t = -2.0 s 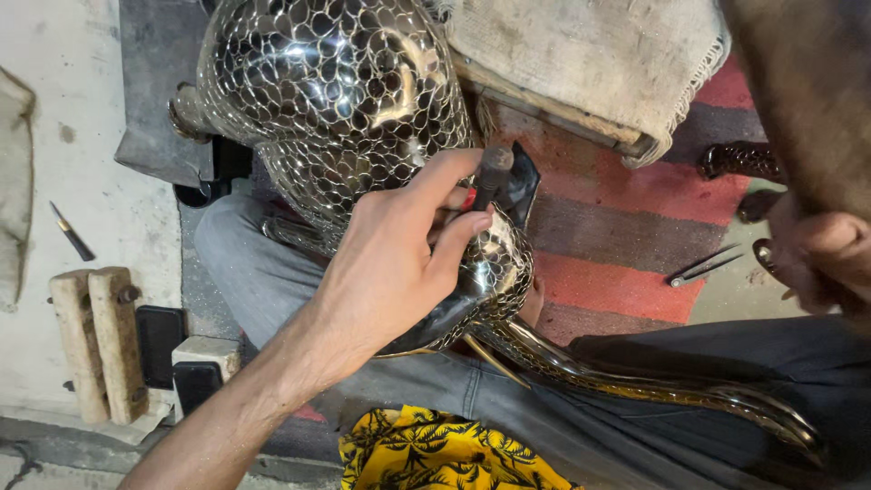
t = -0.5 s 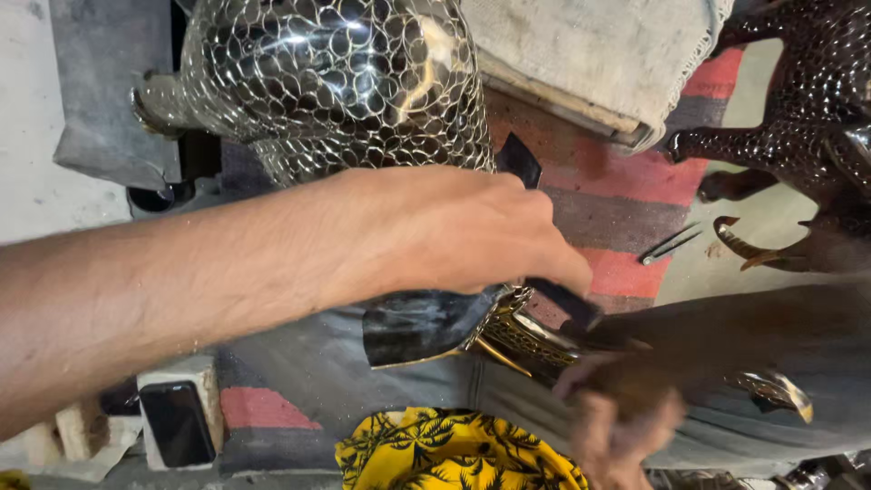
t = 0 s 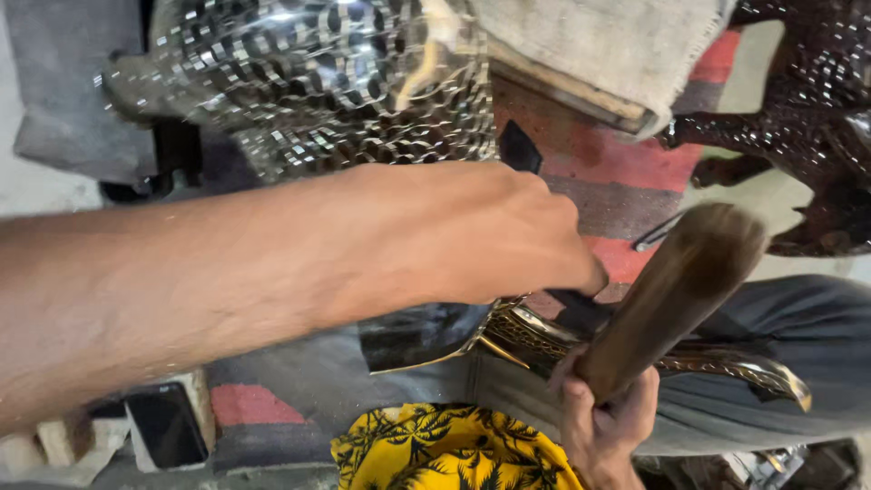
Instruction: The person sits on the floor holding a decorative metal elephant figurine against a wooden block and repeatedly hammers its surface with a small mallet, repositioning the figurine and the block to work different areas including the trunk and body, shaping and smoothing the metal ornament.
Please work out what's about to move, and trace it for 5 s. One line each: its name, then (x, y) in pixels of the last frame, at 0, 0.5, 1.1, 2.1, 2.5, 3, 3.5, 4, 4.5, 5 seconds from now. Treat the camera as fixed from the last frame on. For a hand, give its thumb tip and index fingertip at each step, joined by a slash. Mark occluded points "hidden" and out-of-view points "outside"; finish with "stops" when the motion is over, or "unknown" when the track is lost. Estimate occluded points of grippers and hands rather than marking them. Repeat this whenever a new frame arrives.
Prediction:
dark wooden mallet stick: (667, 302) (723, 317) (678, 343) (818, 153) (635, 164) (814, 259) (774, 235) (740, 303) (685, 278) (720, 317)
small metal chisel with red band: (574, 304) (584, 297) (573, 312) (527, 207) (523, 214) (539, 227) (563, 255) (564, 295) (579, 270) (574, 292)
left hand: (522, 281)/(562, 287) (506, 266)/(597, 285) (510, 281)/(544, 297) (509, 234)/(520, 183) (505, 242)/(512, 201) (510, 251)/(543, 202) (501, 253)/(572, 231) (493, 261)/(578, 275) (506, 251)/(598, 252) (498, 261)/(587, 276)
right hand: (581, 373)/(616, 352) (607, 400)/(655, 350) (586, 408)/(616, 366) (720, 330)/(751, 250) (695, 320)/(741, 216) (749, 334)/(717, 295) (660, 346)/(715, 308) (589, 381)/(653, 359) (594, 388)/(654, 342) (590, 390)/(659, 362)

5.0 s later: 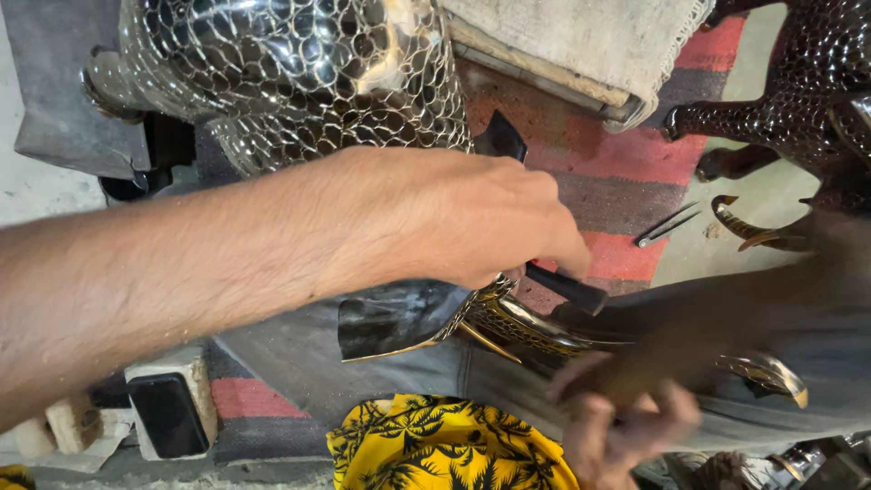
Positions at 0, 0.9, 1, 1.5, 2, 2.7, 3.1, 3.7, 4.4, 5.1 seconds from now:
dark wooden mallet stick: (721, 313) (690, 260) (782, 245) (744, 114) (722, 124) (679, 341) (699, 253) (809, 326) (693, 286) (808, 228)
small metal chisel with red band: (563, 286) (562, 251) (510, 203) (493, 187) (533, 204) (549, 281) (582, 271) (583, 288) (578, 278) (573, 241)
left hand: (487, 254)/(578, 270) (494, 250)/(564, 229) (507, 233)/(536, 173) (486, 224)/(488, 162) (514, 230)/(539, 182) (474, 255)/(567, 259) (504, 252)/(598, 260) (505, 250)/(608, 270) (495, 246)/(618, 253) (529, 252)/(583, 218)
right hand: (587, 388)/(659, 360) (619, 380)/(658, 338) (656, 350)/(684, 320) (685, 249)/(707, 204) (654, 234)/(733, 175) (620, 336)/(679, 316) (596, 347)/(643, 330) (650, 353)/(675, 361) (643, 336)/(674, 347) (667, 327)/(711, 325)

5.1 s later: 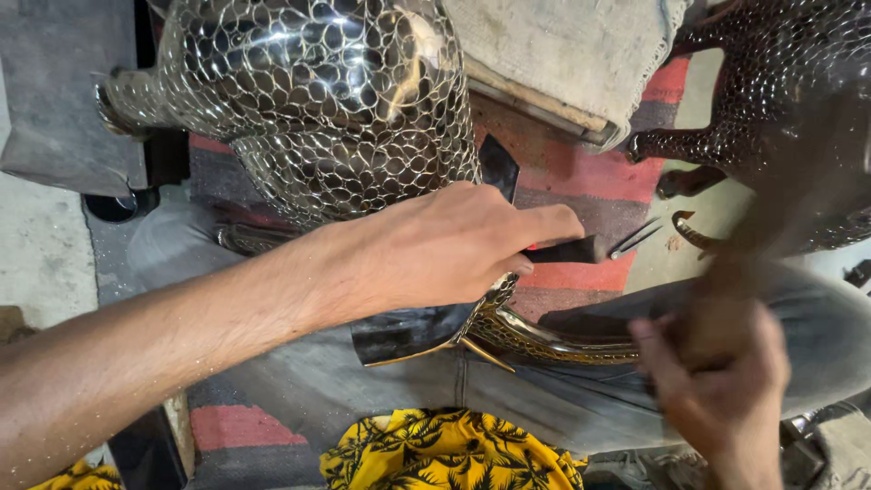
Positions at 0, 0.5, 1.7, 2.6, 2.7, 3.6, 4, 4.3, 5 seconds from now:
black and gold elephant figurine with long raised trunk: (357, 161) (357, 161) (395, 169) (402, 188) (401, 187) (343, 305) (281, 349) (237, 434) (316, 421)
dark wooden mallet stick: (755, 238) (832, 295) (616, 195) (630, 283) (608, 292) (579, 287) stops
small metal chisel with red band: (561, 252) (525, 210) outside outside outside (7, 212) (54, 362) (145, 198) (388, 221)
left hand: (520, 264)/(569, 231) (477, 217)/(524, 187) outside (290, 16)/outside (311, 6)/outside (3, 214)/(23, 174) (36, 367)/(65, 340) (186, 240)/(137, 179) (283, 241)/(278, 243)
right hand: (643, 332)/(681, 328) (698, 315)/(741, 295) (658, 243)/(671, 182) (399, 296)/(386, 276) (397, 300)/(382, 275) (623, 235)/(624, 260) (532, 44)/(578, 100) outside/(474, 41) outside

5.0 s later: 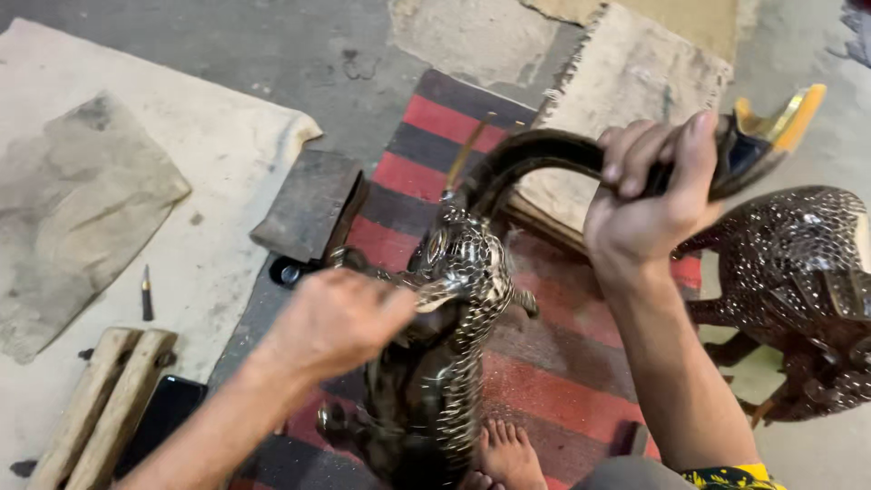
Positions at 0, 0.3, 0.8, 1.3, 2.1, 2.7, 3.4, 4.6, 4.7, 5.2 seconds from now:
black and gold elephant figurine with long raised trunk: (435, 340) (508, 288) (513, 279) (516, 292) stops
dark wooden mallet stick: (630, 441) (630, 441) (630, 441) (626, 455) (621, 476) (688, 354) (676, 301) (625, 263) (655, 284) (680, 357)
small metal chisel with red band: (464, 321) (534, 343) (561, 369) (473, 258) (533, 187) (583, 241) (595, 250) (562, 219) (571, 229) (589, 250)
left hand: (395, 307)/(393, 304) (491, 351)/(495, 338) (519, 386)/(526, 367) (473, 279)/(453, 269) (531, 211)/(541, 178) (529, 235)/(593, 224) (522, 238)/(578, 233) (531, 228)/(563, 203) (529, 226)/(579, 210) (530, 233)/(592, 241)
right hand: (708, 112)/(667, 160) (693, 129)/(693, 138) (620, 200)/(643, 188) (618, 353)/(624, 347) (601, 470)/(620, 446) (632, 381)/(646, 359) (657, 323)/(668, 326) (640, 304)/(679, 279) (620, 314)/(663, 291) (585, 377)/(614, 356)

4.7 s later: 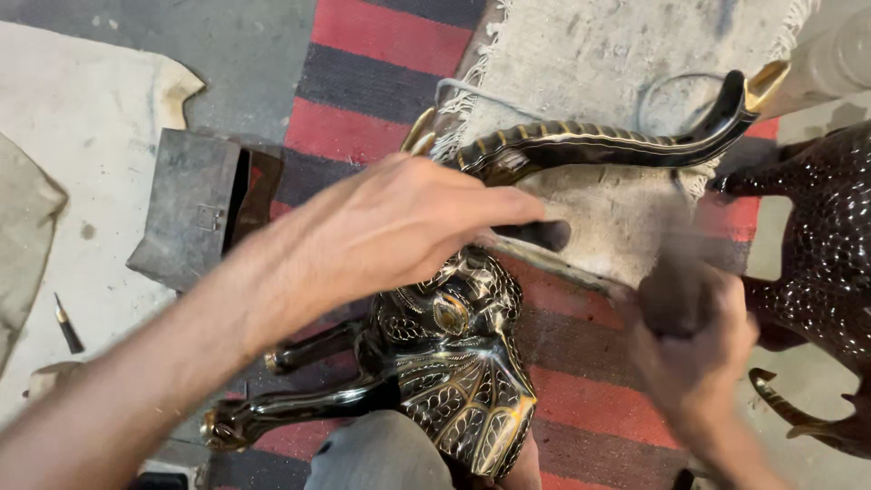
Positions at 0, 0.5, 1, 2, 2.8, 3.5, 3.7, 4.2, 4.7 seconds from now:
dark wooden mallet stick: (674, 272) (700, 354) (694, 385) (631, 298) (611, 195) (806, 125) (612, 126) (547, 183) (694, 203)
small metal chisel with red band: (533, 234) (568, 248) (570, 297) (563, 262) (491, 200) (459, 187) (452, 194) (491, 201) (530, 208)
left hand: (471, 228)/(544, 204) (482, 227)/(575, 229) (490, 265)/(533, 261) (476, 222)/(545, 229) (487, 220)/(504, 170) (462, 210)/(454, 163) (460, 210)/(449, 169) (467, 210)/(470, 181) (483, 226)/(527, 186)
right hand: (627, 292)/(689, 264) (580, 360)/(618, 335) (569, 341)/(604, 338) (593, 333)/(631, 325) (680, 255)/(701, 201) (685, 229)/(701, 208) (689, 236)/(723, 171) (650, 216)/(688, 145) (634, 244)/(696, 223)

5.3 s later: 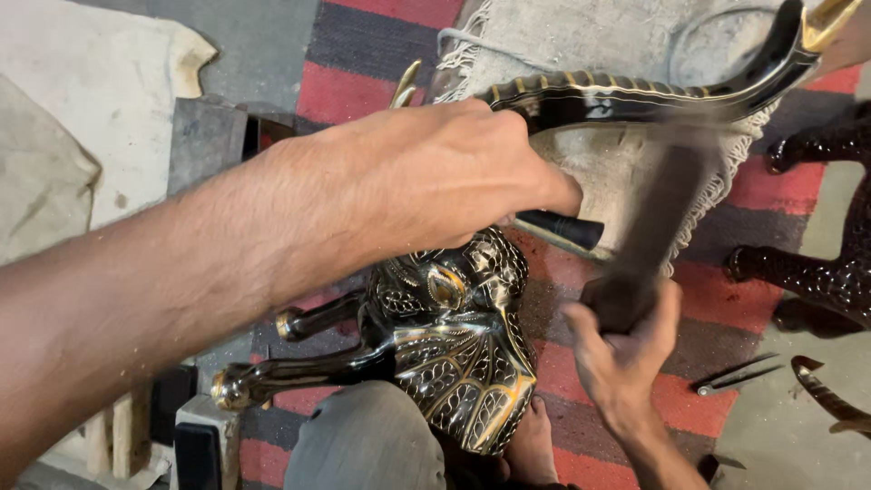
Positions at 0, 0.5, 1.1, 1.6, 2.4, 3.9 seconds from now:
dark wooden mallet stick: (653, 225) (719, 356) (709, 295) (739, 307) (618, 148) (841, 59)
small metal chisel with red band: (561, 227) (555, 262) (562, 234) (559, 255) (516, 183) (462, 158)
left hand: (487, 194)/(541, 199) (478, 231)/(532, 231) (474, 201)/(547, 208) (495, 207)/(533, 219) (479, 188)/(533, 142) (462, 186)/(448, 143)
right hand: (565, 299)/(621, 285) (607, 351)/(646, 307) (568, 313)/(611, 294) (588, 300)/(599, 308) (698, 226)/(729, 201) (717, 137)/(729, 143)

